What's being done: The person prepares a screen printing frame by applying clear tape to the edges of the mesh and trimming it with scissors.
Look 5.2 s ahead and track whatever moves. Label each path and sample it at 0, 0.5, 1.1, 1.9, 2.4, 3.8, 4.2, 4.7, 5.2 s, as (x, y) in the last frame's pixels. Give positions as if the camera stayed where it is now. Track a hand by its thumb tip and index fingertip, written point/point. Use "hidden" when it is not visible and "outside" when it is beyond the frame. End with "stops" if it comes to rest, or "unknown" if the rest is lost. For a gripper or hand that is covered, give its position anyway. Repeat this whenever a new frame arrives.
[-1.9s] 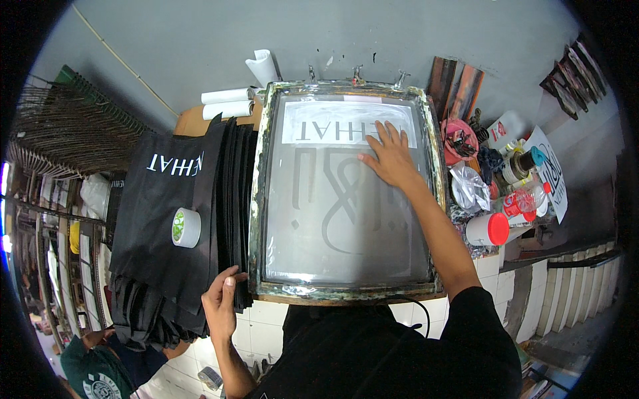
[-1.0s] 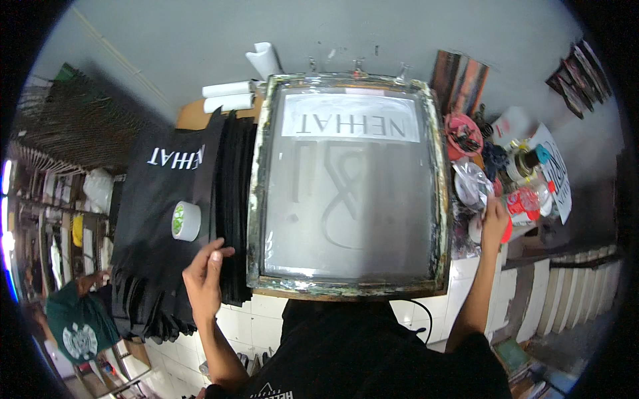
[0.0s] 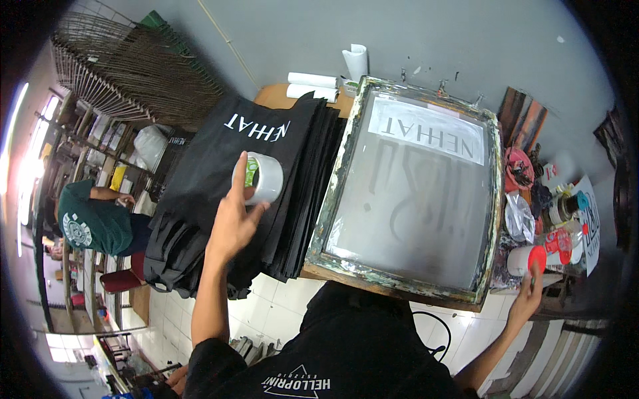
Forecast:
clear tape roll with green core: (258, 179) (316, 244) (368, 268) (389, 196) (397, 190) (343, 180) (338, 181) (343, 180) (345, 190)
red-handled cutter: hidden hidden hidden hidden hidden hidden (527, 173) (487, 240) (377, 218)
left hand: (265, 209)/(242, 157) (315, 274)/(311, 226) (359, 285)/(362, 258) (390, 193)/(381, 194) (398, 189)/(389, 189) (338, 184)/(347, 174) (336, 195)/(348, 173) (337, 196)/(354, 174) (340, 202)/(347, 179)
right hand: (527, 273)/(529, 267) (343, 263)/(344, 231) (391, 263)/(396, 261) (489, 219)/(491, 220) (490, 217)/(499, 217) (526, 175)/(530, 175) (539, 175)/(541, 176) (511, 211)/(502, 204) (371, 237)/(381, 232)

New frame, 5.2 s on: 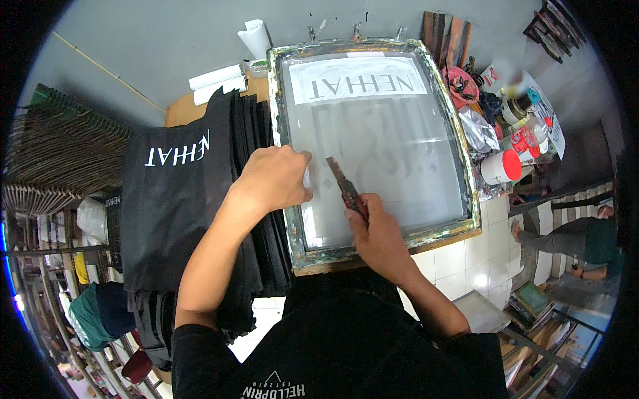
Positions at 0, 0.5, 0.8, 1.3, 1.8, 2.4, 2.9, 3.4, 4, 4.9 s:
clear tape roll with green core: (303, 178) (304, 181) (307, 181) (291, 185) (286, 192) (298, 189) (200, 194) (205, 225) stops
red-handled cutter: (348, 192) (327, 202) (344, 222) (492, 151) (486, 81) hidden hidden hidden hidden hidden
strip of clear tape: hidden hidden hidden (384, 165) (384, 165) (391, 158) (417, 167) (410, 186) (398, 188) (383, 171)
left hand: (302, 191)/(298, 163) (305, 192)/(299, 165) (305, 192)/(297, 169) (299, 197)/(296, 163) (296, 206)/(293, 168) (301, 204)/(305, 167) (224, 203)/(204, 174) (337, 245)/(316, 205) (374, 246)/(373, 244) (299, 183)/(291, 187)
right hand: (351, 214)/(358, 203) (327, 229)/(338, 219) (348, 238)/(357, 229) (498, 142)/(492, 143) (477, 78)/(482, 75) (322, 183)/(320, 177) (382, 203)/(378, 197) (382, 237)/(371, 222) (467, 143)/(454, 130) (473, 159)/(472, 150)

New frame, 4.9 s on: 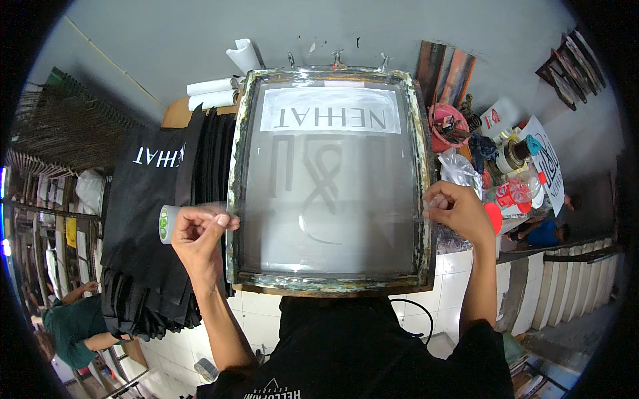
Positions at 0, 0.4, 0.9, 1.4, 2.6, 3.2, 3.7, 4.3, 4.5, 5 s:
strip of clear tape: (329, 209) (317, 188) (321, 146) (328, 122) (335, 110) stops
left hand: (222, 216)/(214, 218) (197, 190)/(178, 169) (174, 155)/(176, 149) (190, 139)/(189, 128) (260, 111)/(252, 119) (262, 112)/(255, 114) stops
right hand: (429, 213)/(432, 203) (447, 198)/(452, 187) (476, 163)/(482, 154) (477, 139)/(482, 130) (411, 113)/(414, 115) (406, 112)/(412, 113) stops

